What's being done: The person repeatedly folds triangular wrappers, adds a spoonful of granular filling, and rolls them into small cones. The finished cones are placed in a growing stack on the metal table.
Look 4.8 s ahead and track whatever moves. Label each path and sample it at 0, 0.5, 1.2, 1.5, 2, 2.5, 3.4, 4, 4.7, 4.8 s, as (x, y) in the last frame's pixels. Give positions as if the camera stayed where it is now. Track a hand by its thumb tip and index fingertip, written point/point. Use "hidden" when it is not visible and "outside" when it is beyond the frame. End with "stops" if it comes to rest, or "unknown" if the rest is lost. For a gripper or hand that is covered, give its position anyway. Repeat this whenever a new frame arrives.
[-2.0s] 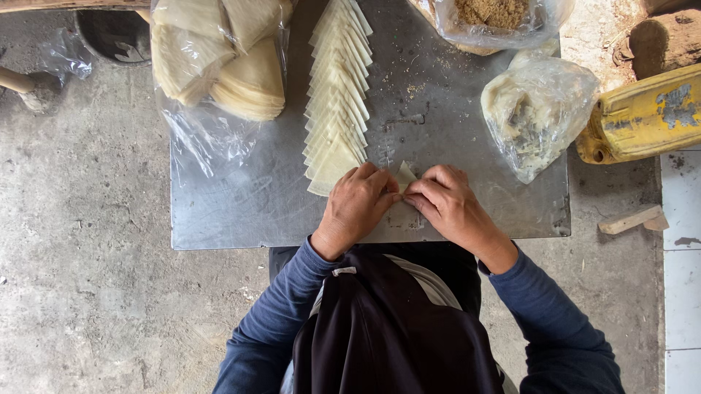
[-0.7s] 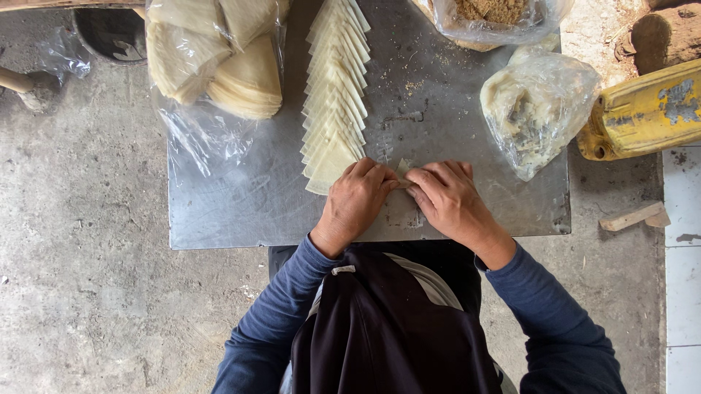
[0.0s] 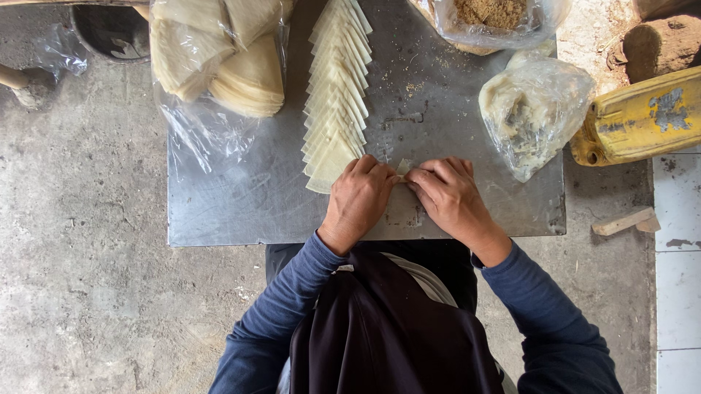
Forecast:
thin pale pastry wrapper: (401, 177) (401, 173) (400, 171) (404, 170) (404, 206) (393, 239) hidden hidden hidden hidden
thin pale pastry wrapper: (332, 170) (332, 170) (332, 170) (332, 170) (332, 170) (332, 170) (348, 165) (389, 176) (392, 190) (392, 190)
left hand: (397, 180)/(388, 175) (394, 178)/(392, 166) (383, 189)/(391, 157) (387, 178)/(392, 158) (396, 214)/(398, 194) (309, 198)/(295, 187) (354, 165)/(341, 144) (367, 185)/(359, 168) (373, 194)/(364, 180) (373, 193)/(363, 179)
right hand: (411, 186)/(410, 177) (414, 182)/(411, 172) (395, 193)/(407, 156) (408, 184)/(409, 148) (415, 210)/(415, 199) (407, 245)/(403, 238) (361, 181)/(365, 165) (388, 204)/(386, 192) (514, 41)/(518, 24) outside

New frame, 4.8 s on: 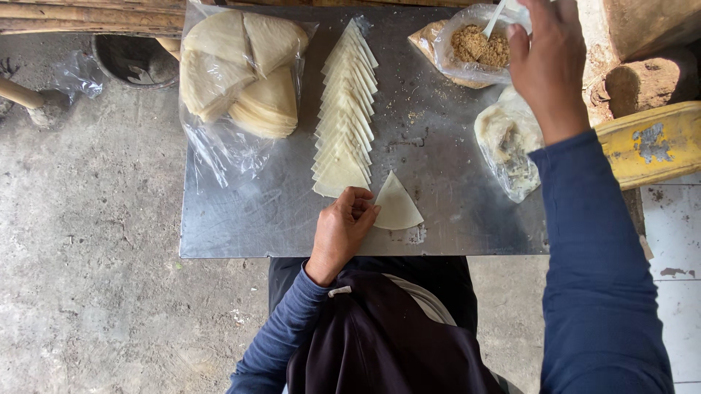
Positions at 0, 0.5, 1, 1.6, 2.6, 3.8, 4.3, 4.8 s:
thin pale pastry wrapper: (396, 207) (396, 207) (396, 207) (396, 207) (396, 207) (387, 205) (388, 198) (389, 194)
white plastic spoon: (494, 19) (501, 46) (501, 56) (508, 87) (400, 216) (496, 65) stops
left hand: (377, 209)/(369, 197) (377, 210)/(369, 199) (378, 215)/(370, 202) (371, 210)/(364, 203) (364, 213)/(357, 204) (364, 223)/(361, 214) (380, 219)/(377, 210) (380, 223)/(384, 209)
right hand: (521, 34)/(527, 11) (497, 48)/(508, 45) (525, 58)/(518, 57) (544, 93)/(541, 90) (434, 222)/(428, 218) (415, 227)/(414, 211) (404, 215)/(400, 202) (403, 224)/(396, 214)

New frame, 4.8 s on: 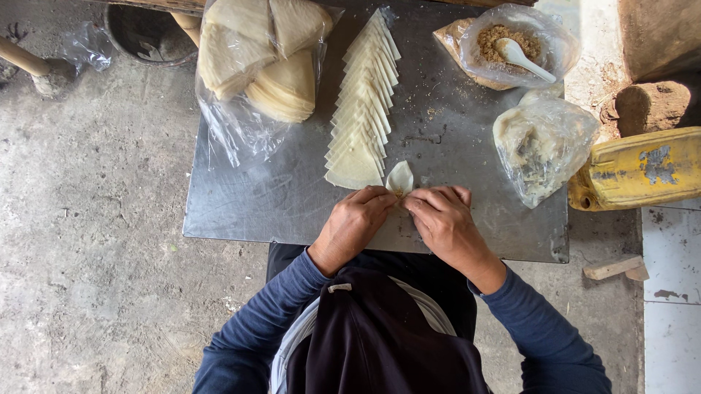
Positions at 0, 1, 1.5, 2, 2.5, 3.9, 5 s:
thin pale pastry wrapper: (400, 184) (402, 183) (403, 181) (402, 179) (401, 176) (403, 168) (412, 160)
left hand: (389, 212)/(394, 198) (395, 193)/(394, 186) (395, 199)/(395, 186) (393, 190)/(388, 183) (393, 185)/(388, 179) (387, 179)/(392, 166) (393, 168)/(403, 152)
right hand: (412, 215)/(406, 204) (411, 192)/(412, 185) (404, 204)/(405, 197) (402, 197)/(405, 190) (405, 193)/(406, 184) (411, 178)/(412, 170) (410, 167)/(414, 153)

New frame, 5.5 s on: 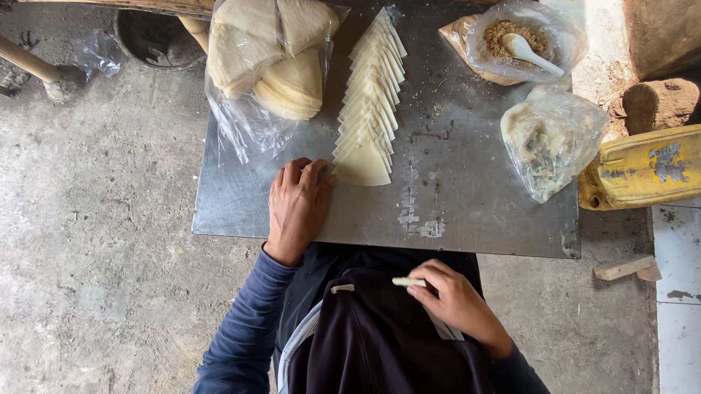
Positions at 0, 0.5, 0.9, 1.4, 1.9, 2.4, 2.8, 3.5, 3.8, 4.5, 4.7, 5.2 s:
thin pale pastry wrapper: (363, 165) (367, 168) (377, 167) (449, 122) (421, 142) (424, 145) (424, 143) (434, 134) (400, 155) (400, 165) stops
white plastic spoon: (529, 55) (529, 55) (529, 55) (529, 55) (529, 55) (529, 55) (529, 55) (529, 55) (529, 55) (524, 55) (515, 55) (525, 49)
small bunch of triangular wrappers: hidden hidden hidden (369, 148) (369, 148) (372, 145) (421, 73) (431, 77) stops
left hand: (333, 179)/(325, 165) (347, 167)/(337, 160) (364, 151)/(354, 139) (351, 151)/(338, 131) (353, 144)/(338, 122) (356, 133)/(346, 130) (427, 51)/(420, 35) (378, 135)/(372, 126) (375, 164)/(365, 151) (375, 171)/(368, 158) stops
right hand: (413, 291)/(415, 283) (390, 267)/(392, 255) (373, 199)/(386, 169) (453, 114)/(452, 112) (418, 162)/(418, 154) (429, 158)/(432, 148) (430, 157)/(434, 150) (434, 144)/(436, 132) (395, 189)/(386, 176) (542, 68)/(554, 60) (531, 64)/(540, 60) (542, 64)/(545, 64)

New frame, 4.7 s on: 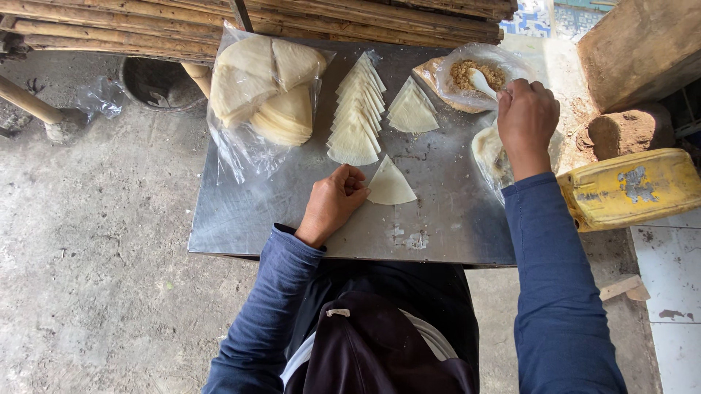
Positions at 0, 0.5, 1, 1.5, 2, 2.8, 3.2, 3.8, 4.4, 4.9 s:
white plastic spoon: (486, 88) (495, 83) (493, 88) (471, 121) (405, 179) (404, 179) (488, 109) (491, 91) stops
left hand: (368, 191)/(360, 179) (369, 192)/(362, 180) (368, 191)/(361, 183) (367, 191)/(361, 185) (364, 190)/(360, 184) (366, 192)/(361, 185) (368, 191)/(363, 184) (374, 189)/(372, 182) (381, 196)/(378, 185) (381, 197)/(379, 189)
right hand: (501, 94)/(509, 92) (511, 95)/(513, 95) (514, 89)/(510, 92) (496, 132)/(488, 133) (428, 183)/(425, 179) (431, 185)/(426, 179) (518, 128)/(514, 130) (426, 199)/(426, 183) (409, 199)/(406, 194) (400, 194)/(400, 178)

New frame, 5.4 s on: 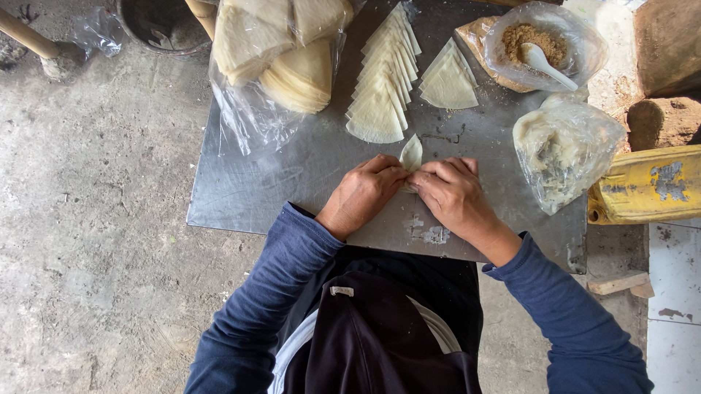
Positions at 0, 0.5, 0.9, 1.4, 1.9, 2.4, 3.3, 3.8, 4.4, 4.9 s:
left hand: (402, 184)/(404, 172) (401, 187)/(404, 173) (407, 184)/(405, 170) (404, 165)/(405, 157) (408, 162)/(401, 152) (402, 166)/(399, 161) (404, 159)/(399, 152) (407, 156)/(400, 149) (403, 173)/(399, 168) (396, 141)/(394, 128)
right hand: (413, 189)/(411, 178) (411, 196)/(413, 180) (411, 193)/(412, 177) (419, 164)/(417, 158) (412, 174)/(415, 167) (411, 176)/(415, 163) (413, 163)/(414, 154) (414, 158)/(416, 148) (415, 186)/(416, 174) (394, 172)/(418, 128)

